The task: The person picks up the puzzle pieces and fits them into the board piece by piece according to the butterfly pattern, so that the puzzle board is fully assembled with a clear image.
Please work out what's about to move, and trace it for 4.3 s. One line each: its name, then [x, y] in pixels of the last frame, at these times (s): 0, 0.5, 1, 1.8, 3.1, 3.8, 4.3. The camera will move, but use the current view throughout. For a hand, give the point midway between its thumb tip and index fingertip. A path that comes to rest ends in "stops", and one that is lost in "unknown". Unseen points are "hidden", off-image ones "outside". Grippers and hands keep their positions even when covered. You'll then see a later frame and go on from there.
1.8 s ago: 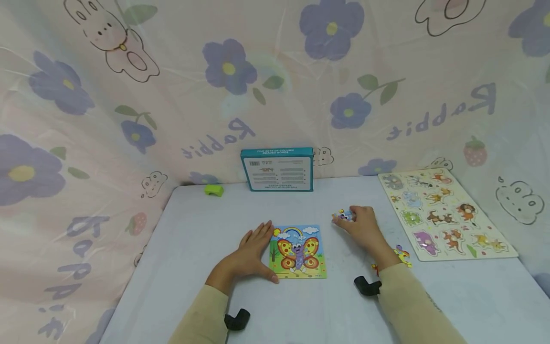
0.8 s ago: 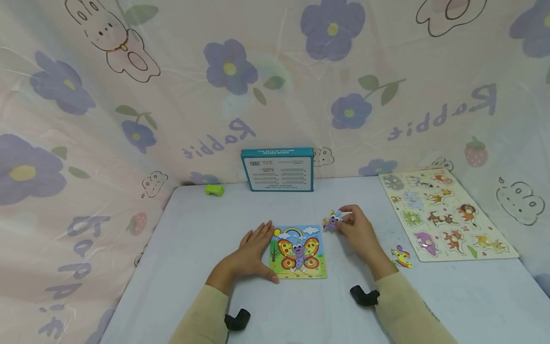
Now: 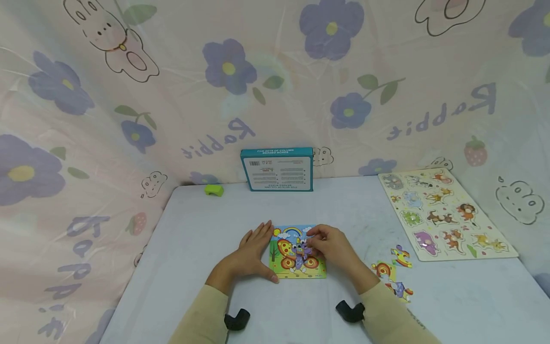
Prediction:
right hand: [310, 240] [301, 243] [302, 244] [296, 266] [396, 234] [398, 247] [397, 256]

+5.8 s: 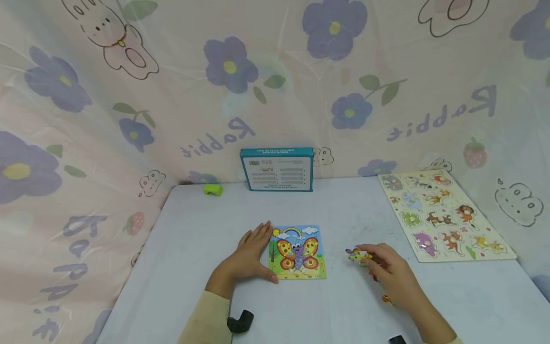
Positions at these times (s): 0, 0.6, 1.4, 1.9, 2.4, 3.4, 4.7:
yellow upper wing puzzle piece: [358, 255] [329, 256] [311, 248] stops
orange lower wing puzzle piece: [383, 274] [383, 274] [383, 274] [383, 274] [383, 274] [383, 274] [367, 265]
right hand: [363, 256] [334, 254] [317, 245] [308, 259] [331, 254] [390, 252] [369, 261]

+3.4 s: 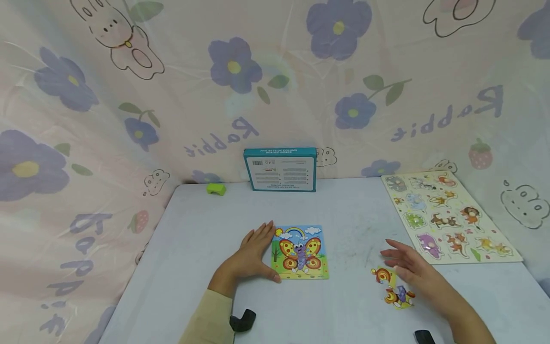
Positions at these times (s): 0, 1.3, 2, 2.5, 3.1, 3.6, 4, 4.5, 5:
orange lower wing puzzle piece: [383, 276] [370, 266] [328, 273] [316, 265] stops
right hand: [394, 253] [372, 262] [334, 269] [323, 261] [314, 278] [315, 284] [319, 277] [373, 252] [421, 254]

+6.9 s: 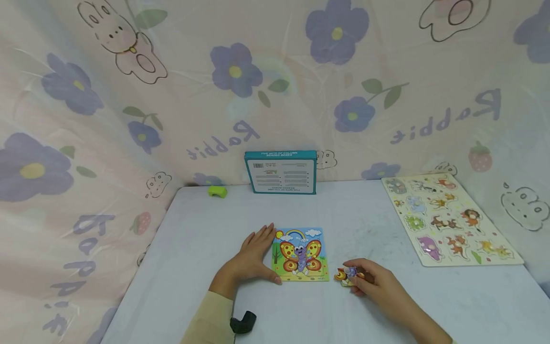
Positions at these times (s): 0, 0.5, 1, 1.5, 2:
purple butterfly body puzzle piece: [347, 276] [316, 265] [300, 264] [298, 265] [295, 266]
right hand: [351, 275] [322, 263] [307, 264] [308, 263] [298, 290]

